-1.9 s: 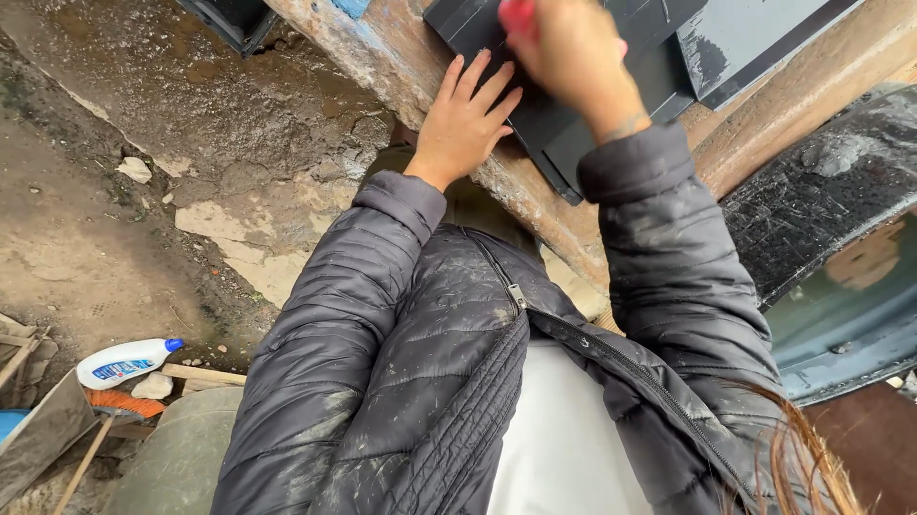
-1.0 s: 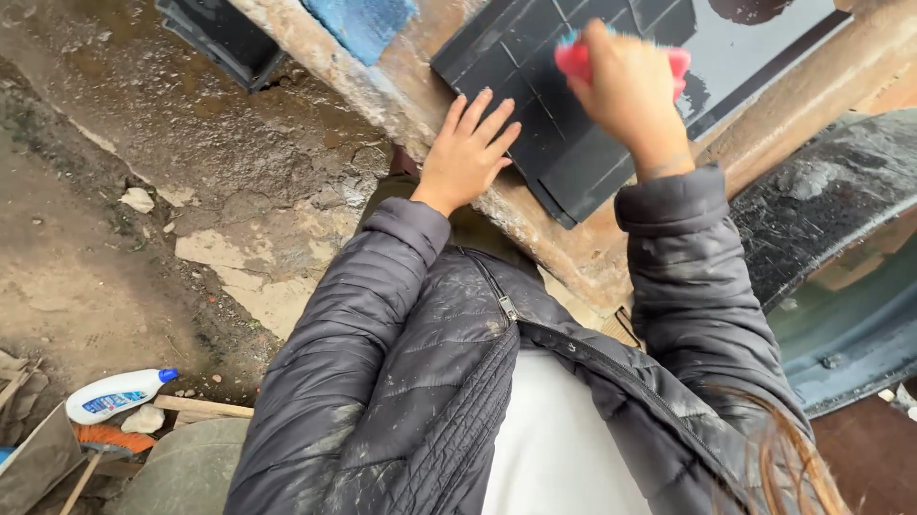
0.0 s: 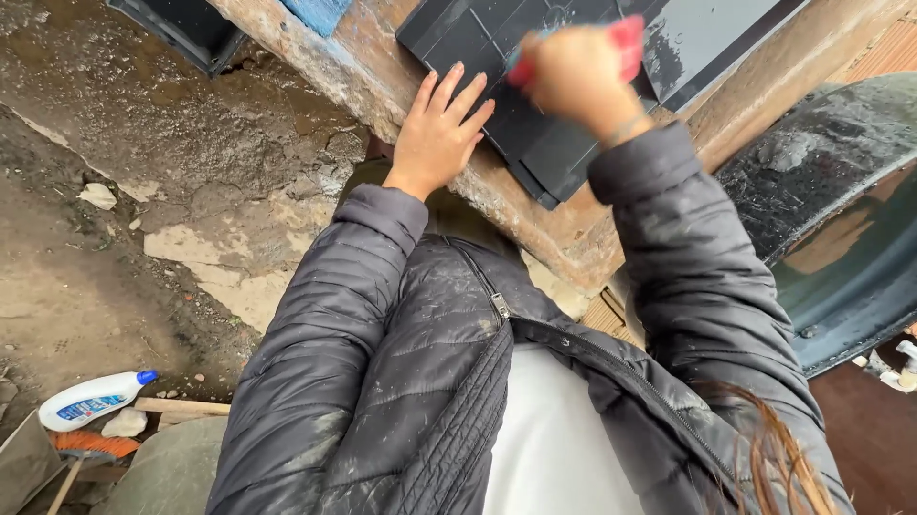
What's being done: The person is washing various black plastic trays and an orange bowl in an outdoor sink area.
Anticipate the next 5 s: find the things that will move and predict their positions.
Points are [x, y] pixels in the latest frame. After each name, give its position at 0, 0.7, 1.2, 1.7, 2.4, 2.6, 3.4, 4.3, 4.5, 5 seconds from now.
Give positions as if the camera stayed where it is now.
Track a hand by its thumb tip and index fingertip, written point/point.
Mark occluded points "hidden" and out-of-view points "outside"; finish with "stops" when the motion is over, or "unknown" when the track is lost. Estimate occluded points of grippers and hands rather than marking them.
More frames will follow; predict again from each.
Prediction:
pink scrub brush with blue bristles: [580, 53] [590, 59] [581, 67] [599, 76] [627, 84] [639, 88] [652, 91] [650, 98] [656, 101] [648, 104]
black plastic tray: [516, 50] [507, 52] [500, 55] [505, 53] [496, 55] [498, 52] hidden [505, 56] stops
right hand: [532, 76]/[541, 62] [537, 77]/[532, 71] [530, 75]/[526, 64] [538, 85]/[537, 76] [541, 113]/[513, 68] [542, 113]/[518, 69] [546, 111]/[522, 72] [535, 126]/[513, 76] [538, 127]/[516, 79] [533, 111]/[537, 77]

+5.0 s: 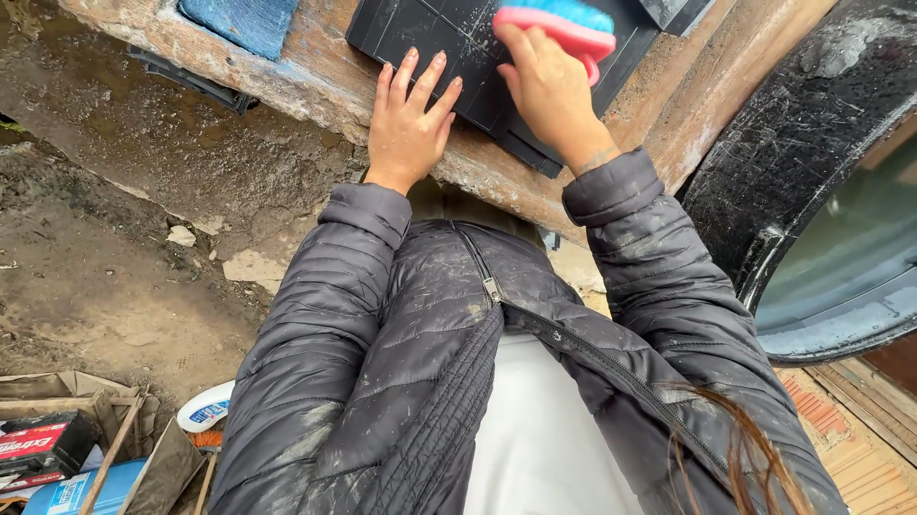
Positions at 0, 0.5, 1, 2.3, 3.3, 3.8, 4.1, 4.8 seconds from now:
pink scrub brush with blue bristles: [556, 27] [556, 1] outside [623, 136] [548, 110] stops
orange plastic bowl: hidden hidden hidden hidden outside [843, 143] [771, 119] [647, 47]
black plastic tray: [464, 23] [468, 17] outside outside outside outside outside outside
left hand: [451, 111]/[459, 78] [450, 111]/[455, 80] [446, 110]/[453, 79] [430, 91]/[448, 65] [427, 88]/[463, 51] [447, 73]/[470, 30] [449, 76]/[466, 33] [458, 104]/[479, 30]
right hand: [509, 73]/[500, 35] [488, 55]/[488, 23] [437, 20]/[442, 1] [609, 92]/[620, 98] outside [796, 175]/[880, 175] [747, 168]/[750, 148] [654, 148]/[638, 110]

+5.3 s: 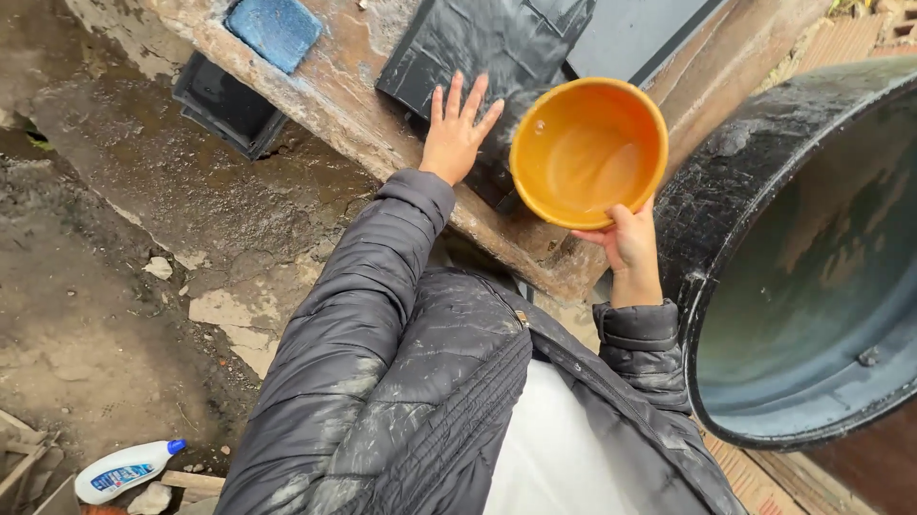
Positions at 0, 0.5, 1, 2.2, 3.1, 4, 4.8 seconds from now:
orange plastic bowl: [589, 153] [632, 132] [656, 143] [635, 143] [682, 126] [598, 73] hidden
black plastic tray: [487, 46] [469, 50] hidden hidden outside hidden hidden
black plastic tray: [642, 31] [642, 31] [642, 31] [642, 31] outside [541, 72] [561, 102]
black plastic tray: [494, 172] [494, 172] [494, 172] [503, 94] [433, 128] stops
left hand: [466, 130]/[503, 99] [495, 108]/[517, 82] unknown
right hand: [609, 208]/[635, 169] [643, 201]/[643, 169] [664, 206]/[675, 177] [658, 203]/[685, 170] [704, 183]/[760, 162] [582, 91]/[580, 73] [686, 55]/[661, 51]

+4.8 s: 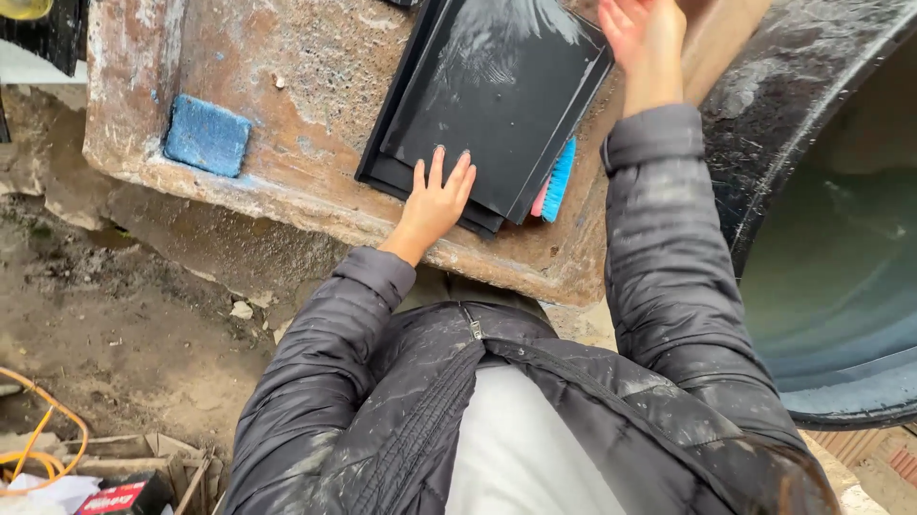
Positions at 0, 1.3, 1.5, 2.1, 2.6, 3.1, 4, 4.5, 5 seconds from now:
pink scrub brush with blue bristles: [555, 180] [575, 97] [480, 130] [448, 70] [416, 46] outside [591, 126] stops
black plastic tray: [494, 100] [480, 110] [498, 102] [481, 104] [483, 71] [477, 95] [485, 92] [495, 86] [505, 66]
left hand: [456, 191]/[471, 165] [462, 221]/[463, 169] [463, 225]/[466, 174] [458, 230]/[453, 177] [454, 220]/[454, 168] [447, 228]/[452, 176] [446, 230]/[455, 186] [454, 199]/[453, 168] [490, 167]/[495, 127]
right hand: outside [591, 132]/[597, 125] [497, 148]/[505, 102] [482, 90]/[462, 56] [458, 67]/[435, 5] [473, 54]/[467, 2] outside/[666, 19] outside outside

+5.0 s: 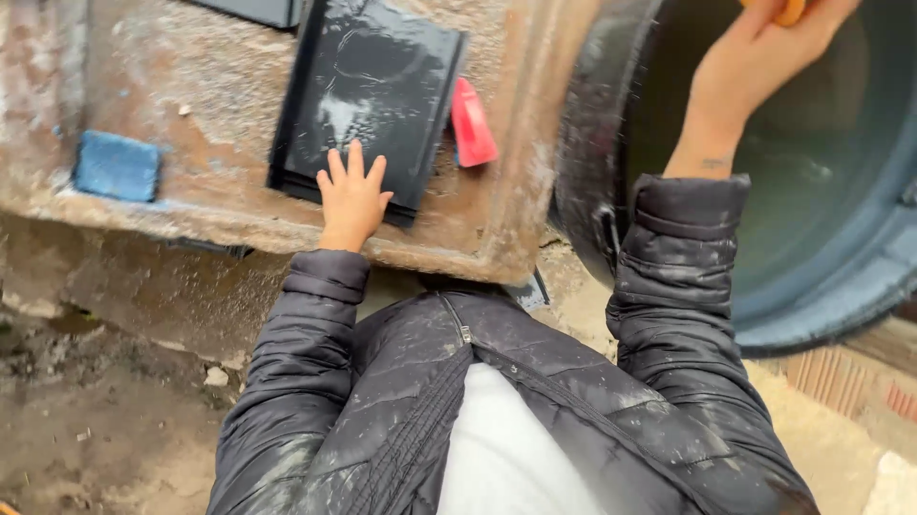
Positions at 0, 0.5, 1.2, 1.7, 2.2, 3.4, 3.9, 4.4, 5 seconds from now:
orange plastic bowl: [777, 7] [661, 88] [529, 60] [427, 143] [433, 116] [407, 35] [435, 17] [458, 2] [424, 48]
black plastic tray: [370, 100] [318, 102] [332, 124] [335, 119] [322, 123] [326, 97] [343, 74] [352, 102] [348, 135]
left hand: [388, 195]/[381, 157] [389, 188]/[385, 146] [374, 186]/[352, 149] [389, 190]/[363, 146] [404, 197]/[385, 158] [284, 63]/[256, 42] [308, 71]/[247, 29] [266, 112]/[233, 113] [330, 170]/[296, 130]
right hand: [793, 1]/outside [671, 131]/[718, 97] [565, 156]/[545, 118] [474, 192]/[483, 134] [478, 180]/[490, 126] [456, 23]/outside unknown

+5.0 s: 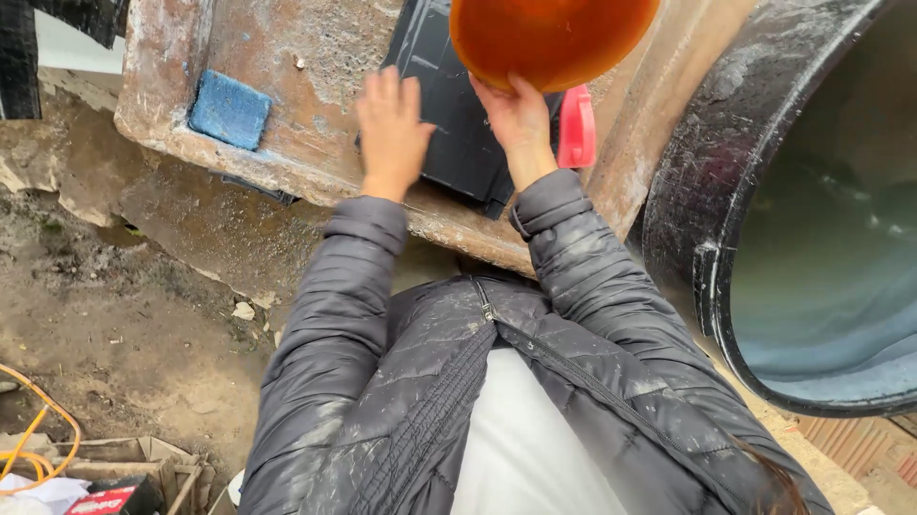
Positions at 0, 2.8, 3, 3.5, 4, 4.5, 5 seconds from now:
orange plastic bowl: [553, 26] [688, 37] [661, 32] [647, 16] [696, 9] stops
black plastic tray: [458, 97] [353, 70] [325, 68] [452, 90] [490, 74] [500, 95] [514, 52]
black plastic tray: [490, 197] [490, 197] [490, 197] [490, 197] [490, 197] [500, 202] [527, 176]
left hand: [431, 128]/[411, 81] [297, 72]/[287, 46] [284, 73]/[277, 43] [384, 121]/[385, 104] [394, 99]/[386, 89] [419, 113]/[412, 71] [411, 106]/[390, 71]
right hand: [515, 68]/[511, 50] [636, 21]/[633, 7] [630, 29]/[627, 11] outside/[614, 1] [557, 108]/[594, 79] [536, 161]/[544, 135] [564, 129]/[580, 95]

